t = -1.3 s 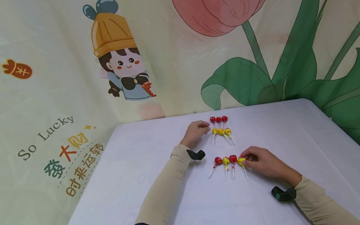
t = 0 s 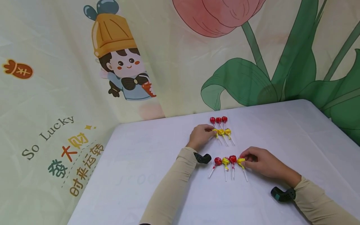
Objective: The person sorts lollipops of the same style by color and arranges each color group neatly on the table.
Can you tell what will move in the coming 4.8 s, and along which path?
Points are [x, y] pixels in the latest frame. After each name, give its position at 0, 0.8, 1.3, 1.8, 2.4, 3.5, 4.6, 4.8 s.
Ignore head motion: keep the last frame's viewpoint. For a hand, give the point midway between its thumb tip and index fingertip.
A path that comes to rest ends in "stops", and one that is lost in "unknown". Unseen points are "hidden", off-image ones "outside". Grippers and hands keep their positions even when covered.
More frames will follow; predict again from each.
yellow lollipop: [241, 162] [242, 162] [242, 163] [242, 163] [242, 161] [243, 152] [242, 143] [242, 142]
left hand: [205, 130] [206, 132] [202, 131] [202, 138] [204, 151] [207, 159] stops
right hand: [229, 159] [229, 159] [229, 159] [230, 158] [230, 158] [231, 149] [230, 139] [231, 139]

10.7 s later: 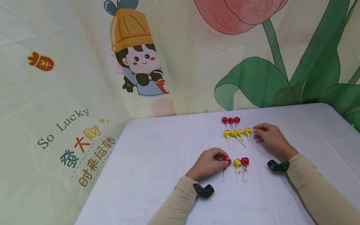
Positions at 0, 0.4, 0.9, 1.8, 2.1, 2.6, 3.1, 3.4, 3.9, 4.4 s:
red lollipop: [227, 162] [226, 160] [226, 156] [225, 155] [226, 155] [224, 149] [220, 140] [220, 139] [219, 132] [216, 126]
left hand: [218, 159] [218, 157] [217, 153] [216, 151] [217, 152] [216, 147] [211, 138] [211, 135] [209, 129] [207, 124]
right hand: [242, 128] [246, 133] [244, 142] [236, 154] [234, 156] stops

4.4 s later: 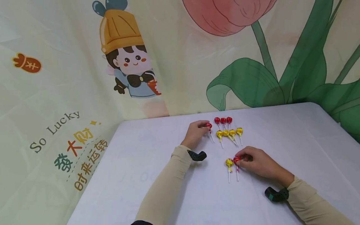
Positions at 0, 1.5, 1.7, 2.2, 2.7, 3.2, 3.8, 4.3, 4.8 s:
left hand: [200, 125] [202, 120] [202, 120] [202, 119] [201, 118] [200, 119] [198, 119] [202, 125] [206, 132]

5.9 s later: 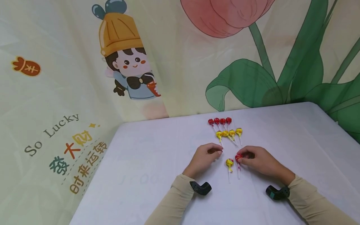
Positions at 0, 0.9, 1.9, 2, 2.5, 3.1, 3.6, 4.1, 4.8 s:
red lollipop: [238, 159] [241, 154] [242, 138] [242, 137] [243, 130] [246, 122] [246, 119] [242, 117] [236, 117]
left hand: [212, 150] [217, 160] [218, 161] stops
right hand: [226, 157] [229, 152] [231, 136] [231, 135] [232, 127] [235, 119] [235, 116] [231, 115] [226, 115]

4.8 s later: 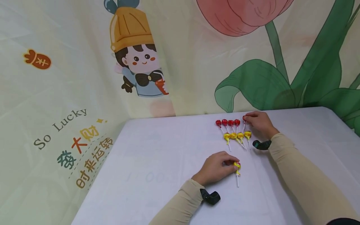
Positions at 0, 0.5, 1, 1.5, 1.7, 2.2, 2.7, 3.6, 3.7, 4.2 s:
yellow lollipop: [237, 166] [237, 166] [236, 166] [234, 163] [232, 159] [227, 154] [219, 145] [219, 138] [219, 138] hidden
left hand: [228, 164] [228, 163] [227, 163] [224, 159] [222, 156] [217, 150] [209, 142] [209, 135] [210, 135] unknown
right hand: [234, 117] [233, 119] [233, 120] [235, 119] [236, 118] [239, 120] [246, 125] [251, 130] [251, 130] unknown

